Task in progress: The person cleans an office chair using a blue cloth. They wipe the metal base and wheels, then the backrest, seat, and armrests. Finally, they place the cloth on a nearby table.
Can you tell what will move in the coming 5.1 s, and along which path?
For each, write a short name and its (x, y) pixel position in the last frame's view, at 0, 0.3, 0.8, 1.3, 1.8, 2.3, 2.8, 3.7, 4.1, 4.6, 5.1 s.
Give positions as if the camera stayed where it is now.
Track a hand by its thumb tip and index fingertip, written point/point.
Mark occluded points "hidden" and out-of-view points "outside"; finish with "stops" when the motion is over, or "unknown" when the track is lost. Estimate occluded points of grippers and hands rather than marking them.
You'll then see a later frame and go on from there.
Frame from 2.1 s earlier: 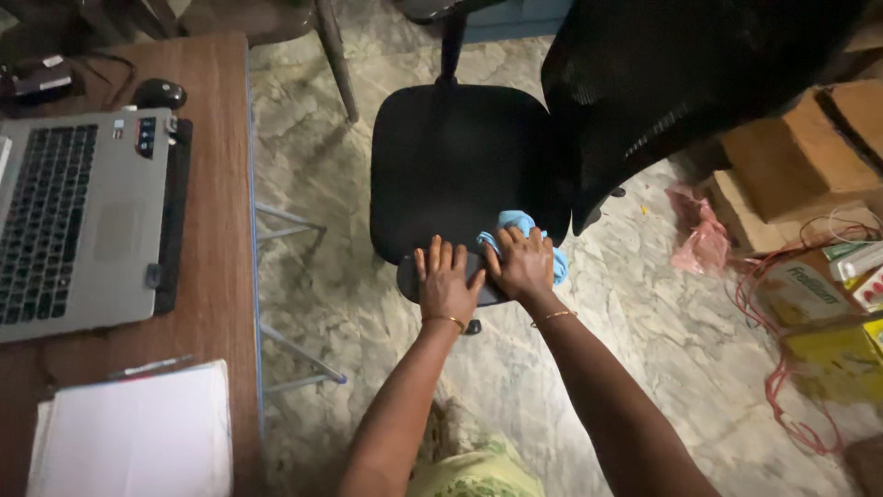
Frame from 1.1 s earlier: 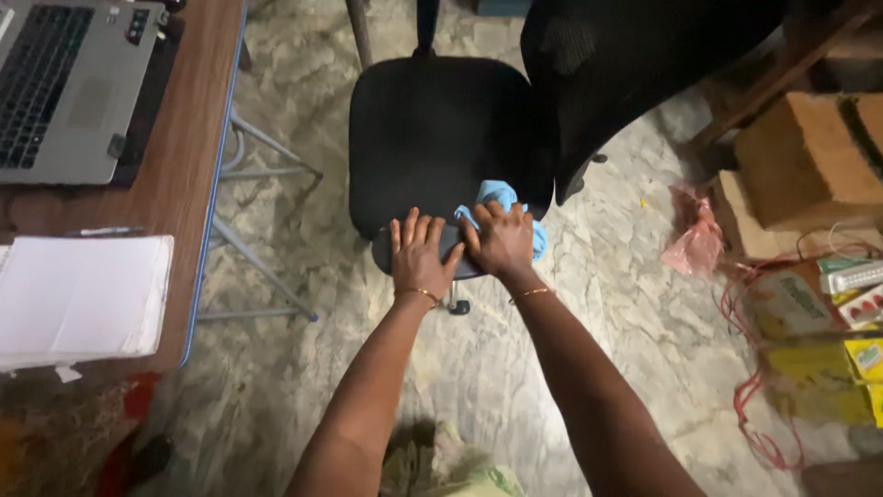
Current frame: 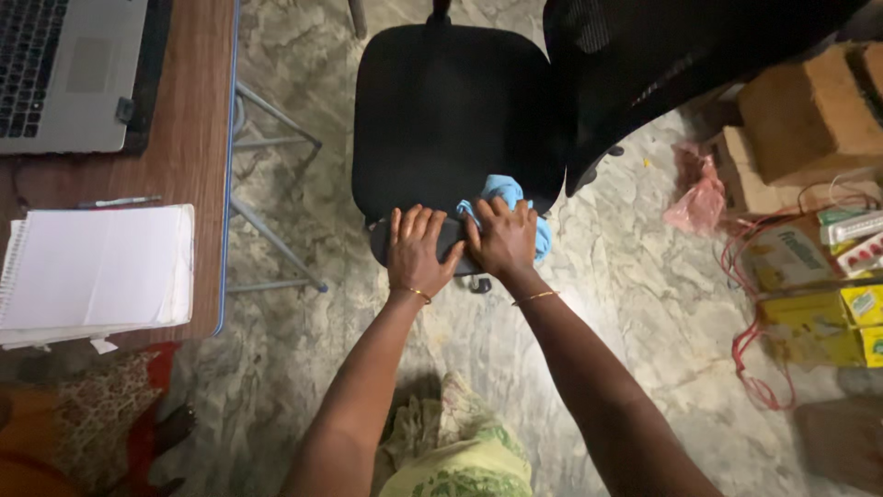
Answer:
light blue cloth: (508, 207) (507, 210) (505, 208) (505, 204) (505, 212) (509, 217) (512, 229) (496, 248) (501, 261) (574, 305) (640, 342)
left hand: (461, 243)/(441, 212) (462, 249)/(441, 219) (463, 248)/(440, 218) (470, 251)/(442, 221) (467, 256)/(440, 226) (470, 263)/(443, 229) (480, 275)/(445, 228) (483, 269)/(448, 218) (481, 239)/(472, 222) (519, 233)/(517, 219) (683, 305)/(681, 287)
right hand: (469, 221)/(477, 208) (469, 223)/(477, 209) (468, 223)/(477, 208) (472, 223)/(479, 207) (470, 231)/(478, 218) (471, 237)/(482, 218) (482, 246)/(488, 226) (523, 215)/(506, 210) (552, 221)/(505, 216) (613, 272)/(604, 258) (700, 349)/(701, 321)

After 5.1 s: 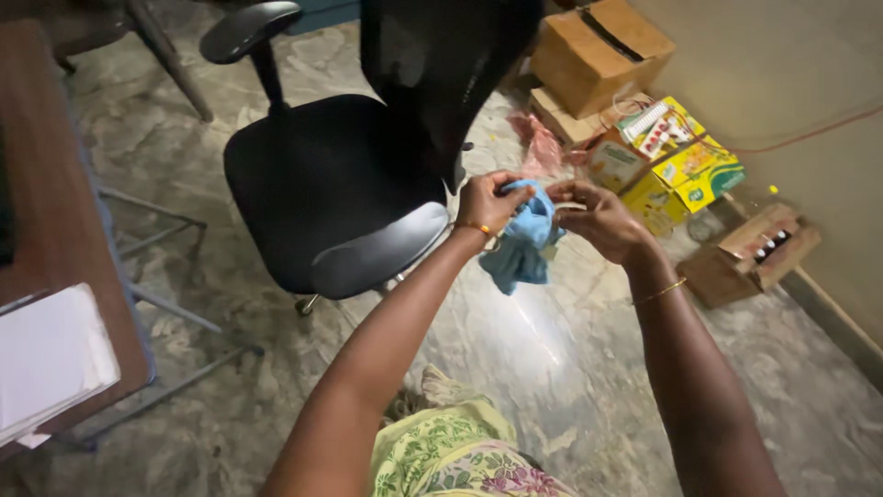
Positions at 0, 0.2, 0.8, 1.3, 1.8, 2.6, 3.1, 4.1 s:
light blue cloth: (523, 235) (554, 248) (654, 292) (666, 292) (705, 239) (731, 200) (741, 191) (661, 68)
left hand: (534, 193)/(529, 184) (595, 193)/(583, 187) (654, 268)/(655, 200) (643, 206)/(646, 204) (647, 203)/(658, 196) (672, 156)/(678, 143) (680, 139)/(678, 138) (634, 36)/(638, 36)
right hand: (557, 214)/(549, 196) (580, 242)/(571, 233) (676, 268)/(665, 256) (702, 224)/(699, 221) (739, 231)/(735, 202) (803, 204)/(791, 193) (817, 209)/(811, 201) (712, 49)/(706, 48)

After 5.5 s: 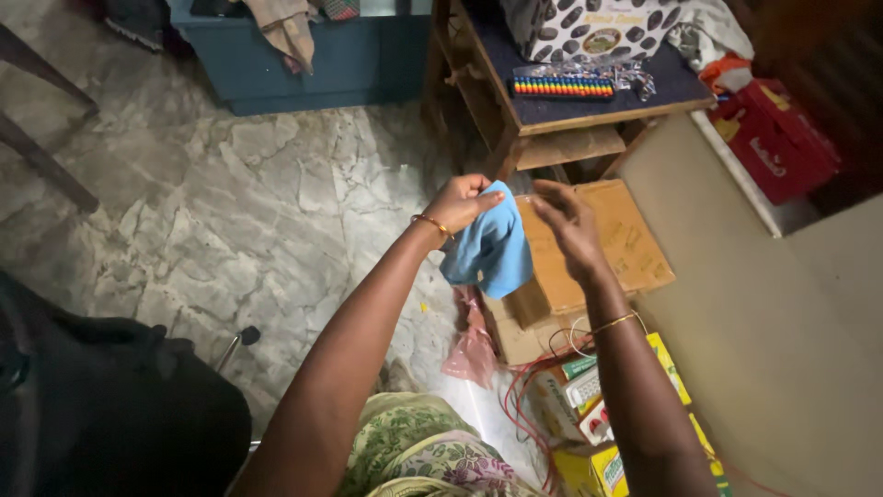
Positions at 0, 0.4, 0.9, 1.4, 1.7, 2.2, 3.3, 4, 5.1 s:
light blue cloth: (491, 243) (471, 145) (458, 45) (467, 13) (478, 14) (512, 25) (579, 78) (570, 48) (540, 50)
left hand: (501, 196)/(498, 200) (487, 120)/(485, 108) (469, 83)/(456, 73) (472, 43)/(468, 49) (486, 32)/(488, 31) (515, 54)/(514, 44) (529, 99)/(542, 79) (524, 115)/(539, 81) (452, 75)/(443, 42)
right hand: (535, 209)/(538, 185) (487, 154)/(488, 146) (481, 46)/(475, 52) (474, 28)/(499, 2) (477, 33)/(498, 12) (512, 39)/(529, 18) (564, 100)/(598, 101) (545, 79)/(569, 64) (521, 67)/(548, 56)

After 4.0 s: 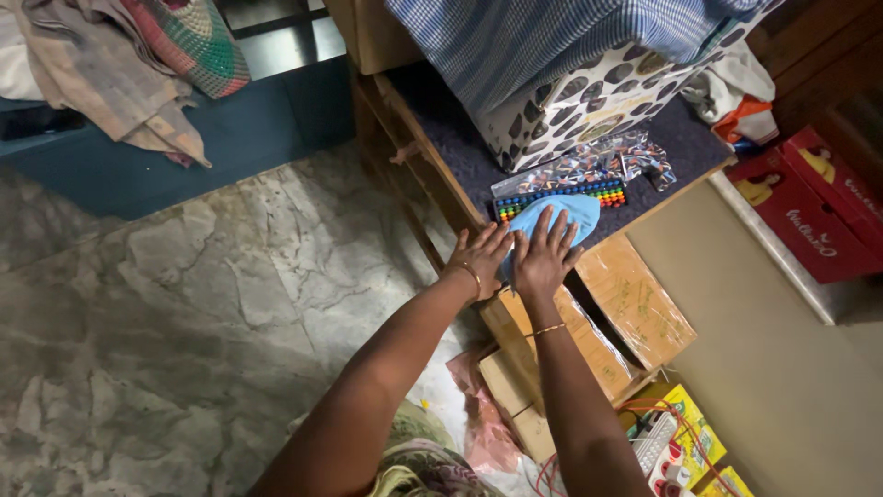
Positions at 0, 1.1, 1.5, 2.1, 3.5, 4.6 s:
light blue cloth: (555, 224) (512, 242) (428, 234) (428, 234) hidden hidden
left hand: (497, 286)/(511, 234) (386, 261)/(365, 207) (249, 222)/(203, 167) outside outside outside
right hand: (520, 233)/(550, 207) (484, 228)/(519, 203) (295, 180)/(310, 135) outside outside outside

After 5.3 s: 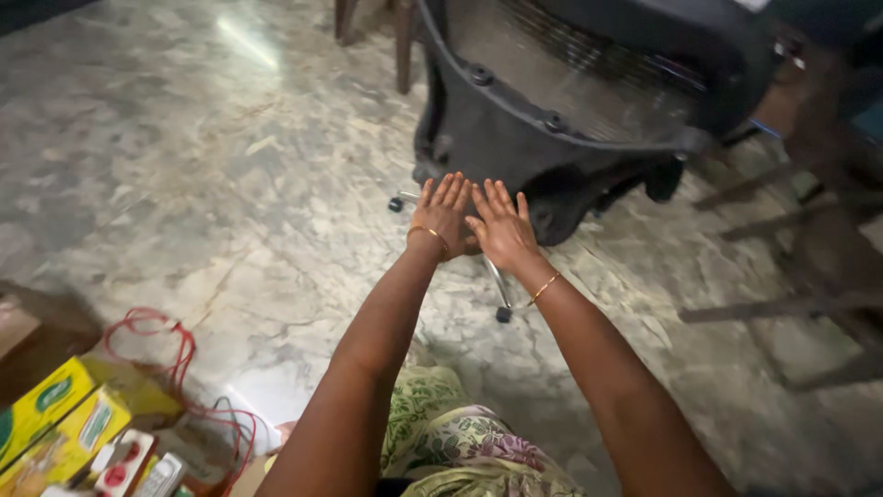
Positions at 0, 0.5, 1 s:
left hand: (475, 241)/(467, 180) (420, 77)/(380, 30) (380, 28)/(342, 1)
right hand: (469, 221)/(476, 186) (408, 61)/(404, 25) (374, 19)/outside

